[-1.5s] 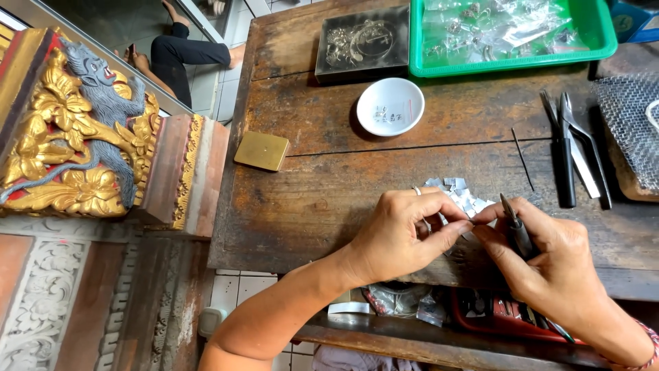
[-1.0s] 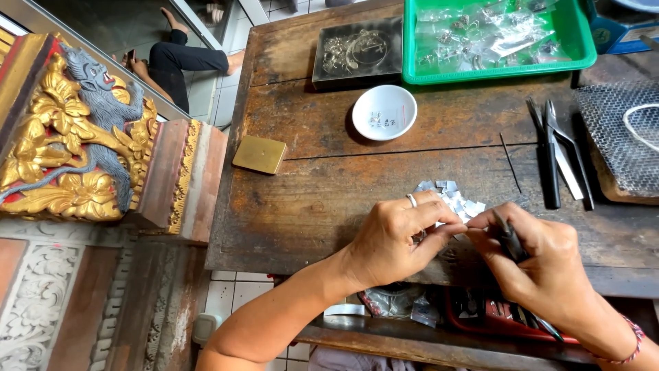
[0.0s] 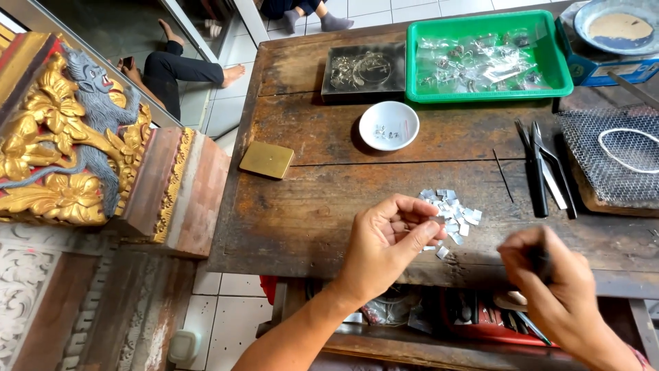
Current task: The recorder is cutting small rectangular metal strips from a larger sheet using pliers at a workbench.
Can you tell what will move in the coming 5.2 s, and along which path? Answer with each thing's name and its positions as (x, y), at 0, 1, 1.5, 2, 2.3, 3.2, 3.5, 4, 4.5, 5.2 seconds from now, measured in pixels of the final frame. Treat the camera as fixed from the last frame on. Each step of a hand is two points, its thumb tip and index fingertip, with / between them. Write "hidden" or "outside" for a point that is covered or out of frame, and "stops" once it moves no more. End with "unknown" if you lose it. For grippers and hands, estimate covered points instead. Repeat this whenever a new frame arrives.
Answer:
black-handled metal snips: (539, 260) (483, 309) (483, 314) (488, 316) (488, 314) (476, 312) (475, 314) (473, 309) stops
small silver metal piece: hidden (473, 257) (487, 277) (489, 278) (488, 276) (476, 278) (472, 278) (475, 272) stops
left hand: (432, 227)/(433, 215) (465, 268)/(467, 254) (478, 287)/(482, 273) (480, 288)/(485, 275) (481, 286)/(486, 271) (466, 276)/(456, 280) (465, 274)/(457, 278) (466, 275)/(462, 279) stops
right hand: (516, 267)/(512, 257) (460, 321)/(455, 303) (463, 322)/(457, 285) (464, 323)/(459, 297) (464, 322)/(463, 296) (452, 324)/(449, 303) (451, 327)/(444, 295) (455, 320)/(460, 275) (455, 321)/(458, 275) (455, 321)/(449, 284)

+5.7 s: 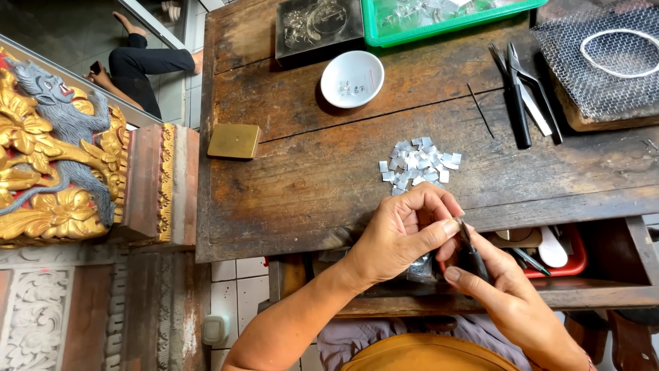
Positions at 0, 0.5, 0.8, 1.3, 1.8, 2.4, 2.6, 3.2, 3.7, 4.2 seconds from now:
right hand: (452, 275)/(444, 226) (449, 275)/(440, 247) (452, 268)/(445, 229) (448, 263)/(444, 224) (446, 265)/(436, 243) (446, 268)/(435, 246) (446, 268)/(436, 231) (446, 270)/(435, 244) (445, 276)/(442, 226) (447, 278)/(440, 228)

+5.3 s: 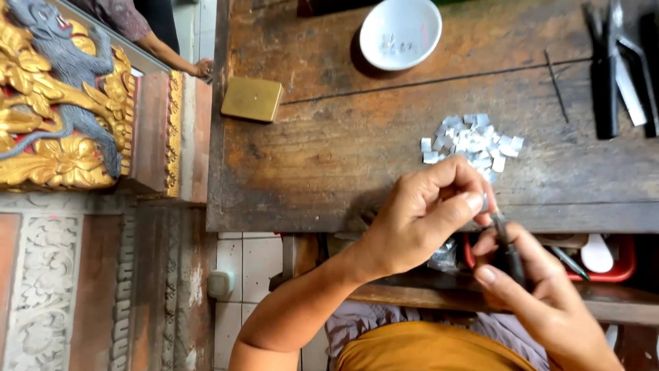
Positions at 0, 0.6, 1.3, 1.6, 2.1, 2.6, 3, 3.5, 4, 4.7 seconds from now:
small silver metal piece: (483, 202) (504, 221) (513, 209) (513, 210) (514, 211) (513, 212) (521, 211) (513, 213) (499, 219) (504, 222)
left hand: (476, 197)/(475, 212) (498, 225)/(494, 226) (509, 215)/(504, 216) (508, 215)/(503, 217) (508, 216)/(502, 221) (507, 216)/(501, 221) (514, 216)/(507, 223) (507, 220)/(503, 221) (490, 225)/(485, 228) (495, 230)/(491, 230)
right hand: (482, 277)/(483, 251) (485, 274)/(480, 235) (486, 266)/(473, 234) (484, 263)/(476, 220) (485, 262)/(485, 212) (485, 266)/(477, 225) (494, 264)/(485, 226) (486, 260)/(480, 229) (476, 265)/(470, 222) (480, 267)/(472, 223)

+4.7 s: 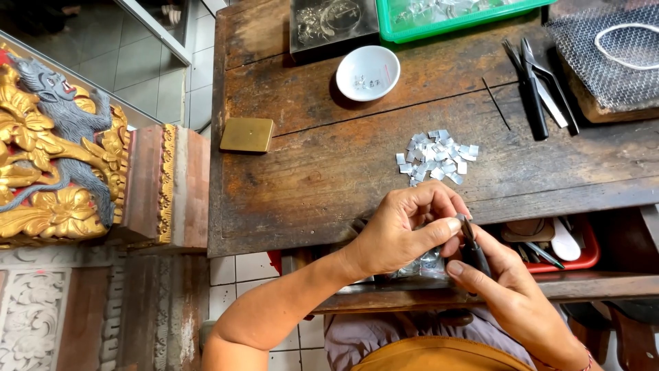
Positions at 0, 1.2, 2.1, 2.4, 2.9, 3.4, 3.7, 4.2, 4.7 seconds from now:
small silver metal piece: (460, 218) (453, 216) (451, 212) (455, 211) (448, 216) stops
left hand: (455, 226)/(452, 227) (446, 219)/(443, 220) (444, 213)/(444, 217) (448, 214)/(450, 218) (445, 220)/(441, 222) (443, 221)/(439, 224) (442, 219)/(435, 225) (444, 219)/(440, 219) (446, 223)/(439, 224)
right hand: (452, 267)/(441, 229) (446, 268)/(440, 247) (446, 267)/(435, 243) (448, 263)/(442, 249) (443, 263)/(432, 226) (443, 266)/(432, 242) (443, 268)/(435, 252) (444, 266)/(437, 240) (445, 268)/(433, 240)

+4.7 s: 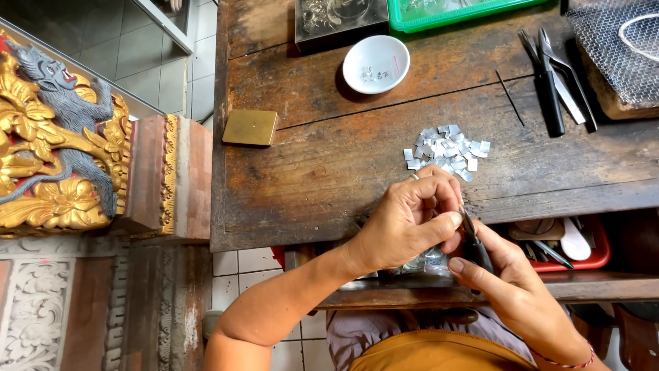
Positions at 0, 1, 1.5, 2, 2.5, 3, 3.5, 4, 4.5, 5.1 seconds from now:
right hand: (454, 264)/(441, 236) (451, 261)/(442, 229) (451, 265)/(441, 242) (452, 268)/(446, 254) (453, 269)/(448, 255) (451, 258)/(442, 225) (451, 261)/(440, 224) (452, 263)/(443, 238) (453, 264)/(447, 248) (452, 261)/(442, 224)

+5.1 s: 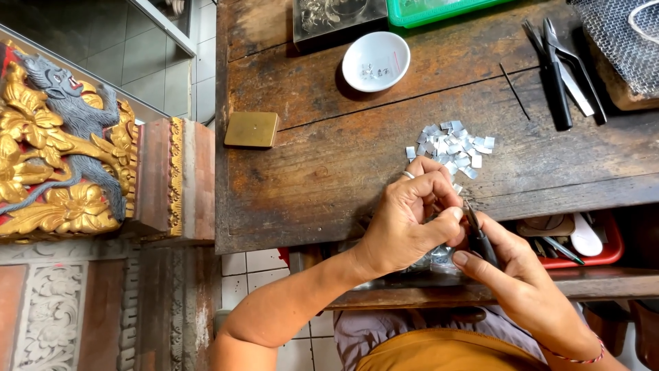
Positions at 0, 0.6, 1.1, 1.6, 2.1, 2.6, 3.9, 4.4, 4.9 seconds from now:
small silver metal piece: (461, 210) (457, 210) (455, 211) (461, 204) (459, 200) (454, 194) (374, 169) stops
left hand: (459, 214)/(455, 212) (456, 214)/(448, 213) (457, 218)/(447, 213) (460, 212)/(454, 204) (457, 209)/(456, 198) (452, 200)/(445, 194) (320, 147)/(325, 130) (328, 147)/(343, 146) (331, 141)/(333, 129)
right hand: (457, 258)/(446, 220) (455, 261)/(445, 232) (457, 262)/(446, 232) (460, 258)/(455, 247) (460, 256)/(457, 246) (462, 250)/(459, 239) unknown

